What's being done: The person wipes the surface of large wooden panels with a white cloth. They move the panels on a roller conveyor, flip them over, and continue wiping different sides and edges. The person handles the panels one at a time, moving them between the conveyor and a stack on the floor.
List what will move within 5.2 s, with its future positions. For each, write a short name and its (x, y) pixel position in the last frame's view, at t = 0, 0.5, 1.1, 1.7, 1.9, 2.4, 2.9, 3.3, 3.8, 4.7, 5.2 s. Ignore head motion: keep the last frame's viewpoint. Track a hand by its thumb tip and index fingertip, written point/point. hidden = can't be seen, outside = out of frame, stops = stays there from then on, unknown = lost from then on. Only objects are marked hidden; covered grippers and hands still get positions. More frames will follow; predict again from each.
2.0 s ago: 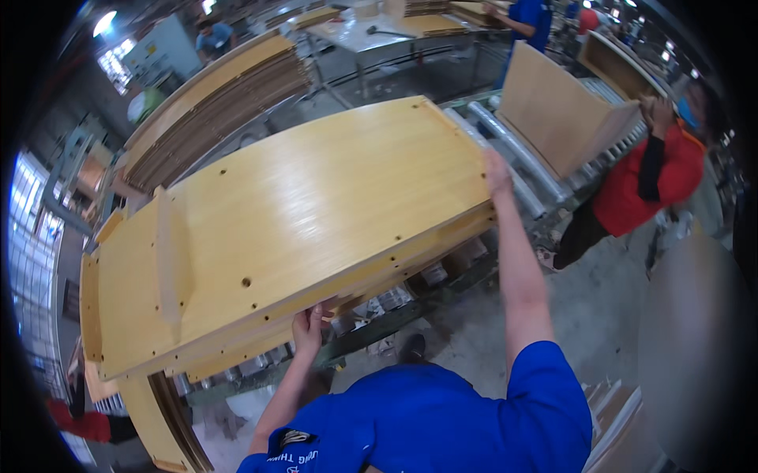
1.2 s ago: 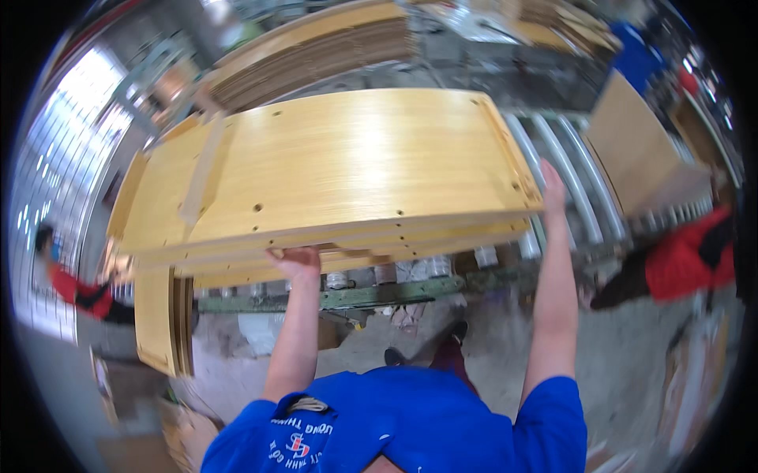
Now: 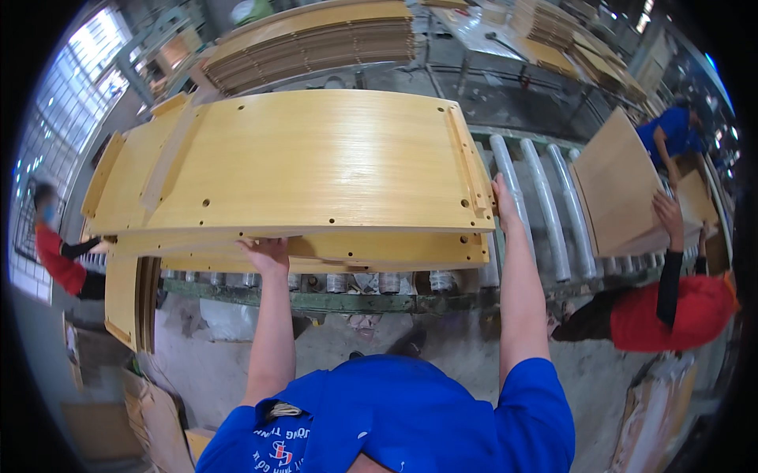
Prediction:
stack of yellow wooden panels with battens: (302, 171) (314, 189) (343, 194) (371, 183) stops
small white cloth-like pouch: hidden hidden hidden hidden hidden (549, 333) (572, 311) (632, 336) (620, 430) outside outside
left hand: (232, 241)/(250, 225) (213, 241)/(231, 230) (343, 268)/(338, 212) (352, 282)/(361, 213) (347, 281)/(355, 214) (329, 215)/(330, 173) (328, 192)/(310, 167) (351, 161)/(336, 150) (597, 310)/(587, 313) (619, 377)/(616, 373) (646, 405)/(644, 404)
right hand: (496, 175)/(482, 182) (514, 214)/(490, 198) (492, 252)/(494, 242) (505, 300)/(508, 300) (500, 298)/(504, 298) (555, 339)/(555, 339) (583, 316)/(575, 300) (641, 340)/(639, 323) (624, 434)/(630, 421) outside/(636, 470) outside

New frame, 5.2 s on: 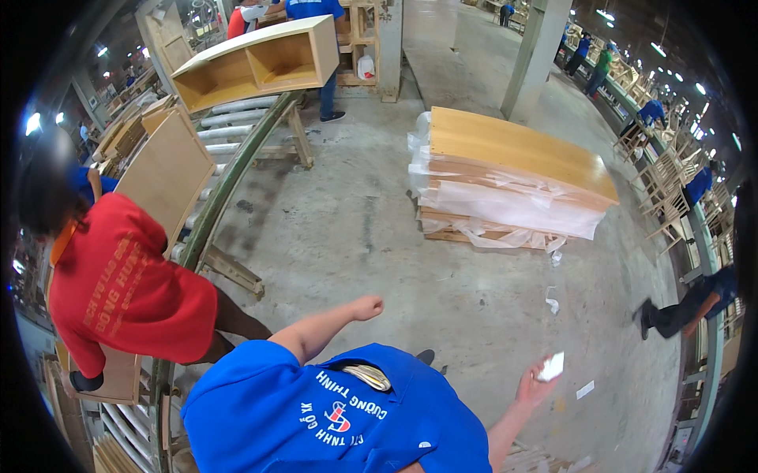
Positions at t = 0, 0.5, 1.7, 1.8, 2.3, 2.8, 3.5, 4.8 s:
small white cloth-like pouch: (551, 368) (525, 205) (445, 111) (443, 111) (441, 113) (442, 116) (443, 131) (441, 153)
left hand: (382, 311)/(382, 310) (365, 303)/(360, 307) (416, 250)/(417, 255) (415, 245)/(416, 250) (417, 243)/(418, 249) (419, 251)/(420, 257) (412, 260)/(414, 265) (412, 276)/(414, 285)
right hand: (560, 372)/(555, 357) (535, 199)/(522, 201) (442, 105)/(443, 106) (440, 105)/(441, 106) (438, 107)/(441, 110) (439, 110)/(441, 113) (440, 125)/(440, 130) (437, 149)/(439, 153)

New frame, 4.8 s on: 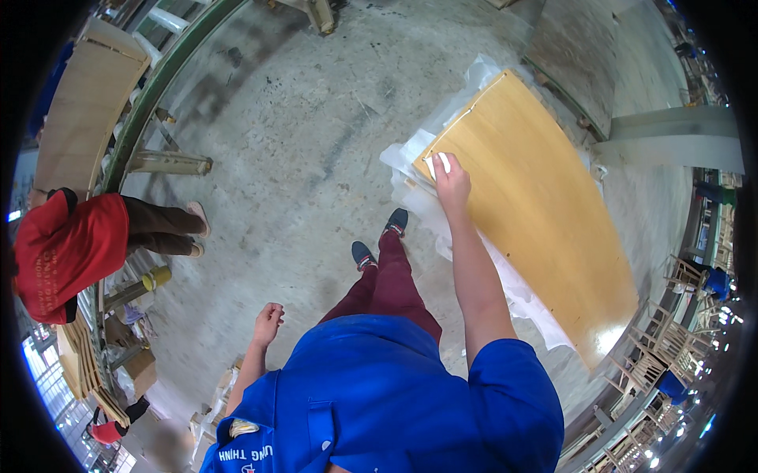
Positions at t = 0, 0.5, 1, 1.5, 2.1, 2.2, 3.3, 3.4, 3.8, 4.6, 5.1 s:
small white cloth-like pouch: (438, 163) (440, 167) (447, 179) (456, 191) (511, 256) (512, 260) (546, 314) (547, 313) (550, 318) (566, 347) (572, 356)
left hand: (281, 304)/(283, 308) (278, 312)/(281, 313) (277, 309)/(279, 310) (280, 307)/(281, 307) (302, 285)/(302, 284) (307, 281)/(306, 281) (386, 282)/(379, 278) (390, 280)/(382, 276) (395, 283)/(388, 281) (455, 298)/(448, 294) (448, 285)/(437, 281)
right hand: (435, 155)/(440, 157) (440, 155)/(442, 152) (450, 168)/(451, 168) (460, 180)/(461, 180) (518, 248)/(515, 245) (521, 254)/(519, 251) (556, 311)/(552, 308) (556, 311)/(551, 309) (559, 315)/(554, 312) (576, 345)/(571, 343) (578, 356)/(577, 351)

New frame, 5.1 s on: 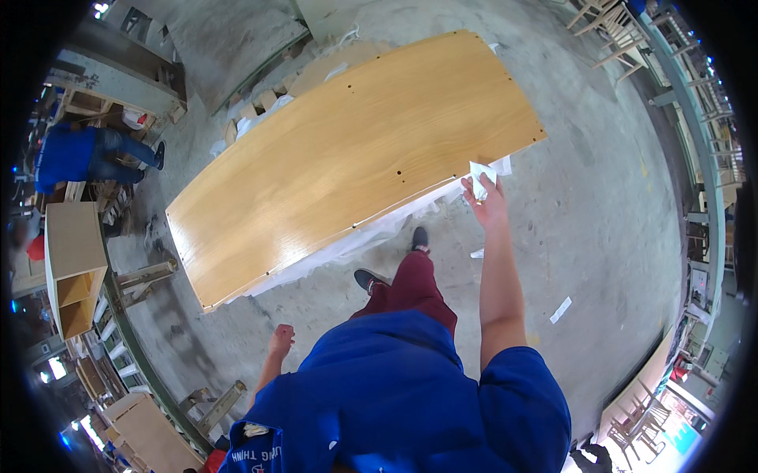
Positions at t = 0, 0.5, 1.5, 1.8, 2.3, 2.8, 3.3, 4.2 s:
small white cloth-like pouch: (482, 180) (468, 183) (537, 150) (540, 149) (548, 141) (542, 130) (519, 89) (497, 57)
left hand: (296, 322)/(296, 325) (325, 294)/(325, 293) (333, 234)/(330, 234) (337, 194)/(326, 172) (359, 177)/(326, 160) unknown
right hand: (485, 171)/(483, 166) (468, 173)/(471, 171) (541, 141)/(540, 143) (541, 141)/(541, 143) (549, 134)/(549, 135) (542, 121)/(542, 125) (516, 82)/(519, 84) (493, 50)/(497, 52)

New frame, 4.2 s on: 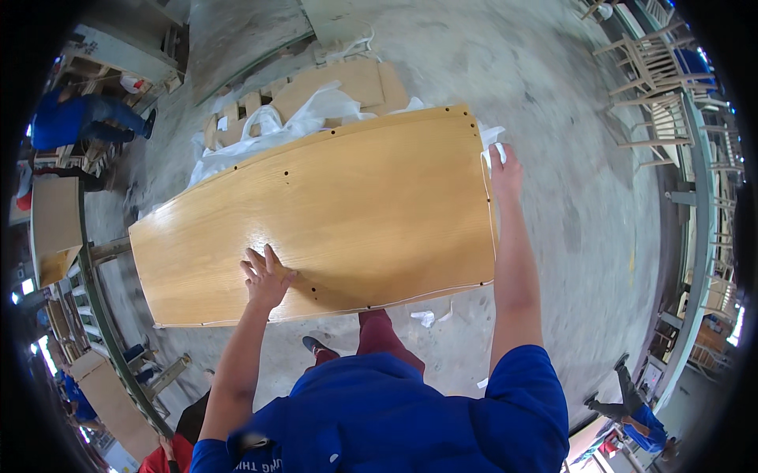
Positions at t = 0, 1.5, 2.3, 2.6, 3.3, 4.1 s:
small white cloth-like pouch: (493, 155) (304, 165) (318, 212) (331, 257) (337, 291) (237, 375)
right hand: (491, 145)/(497, 146) (293, 159)/(306, 153) (306, 209)/(322, 200) (319, 255)/(333, 246) (324, 292)/(339, 279) (226, 370)/(230, 378)

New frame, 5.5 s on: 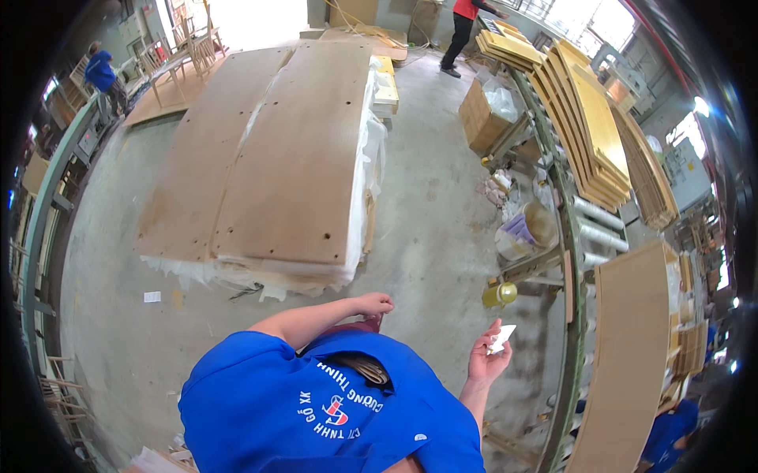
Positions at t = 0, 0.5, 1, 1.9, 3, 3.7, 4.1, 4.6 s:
small white cloth-like pouch: (500, 338) (540, 273) (590, 211) (621, 186) (611, 172) (602, 169) (627, 191) (631, 194)
left hand: (394, 309)/(393, 309) (471, 235)/(467, 241) (490, 183)/(485, 189) (593, 122)/(597, 121) (590, 124)/(589, 124) stops
right hand: (511, 340)/(503, 324) (549, 277)/(543, 263) (598, 216)/(591, 200) (628, 188)/(625, 190) (613, 170)/(611, 176) (607, 170)/(605, 172) (630, 190)/(630, 192) (634, 188)/(633, 198)

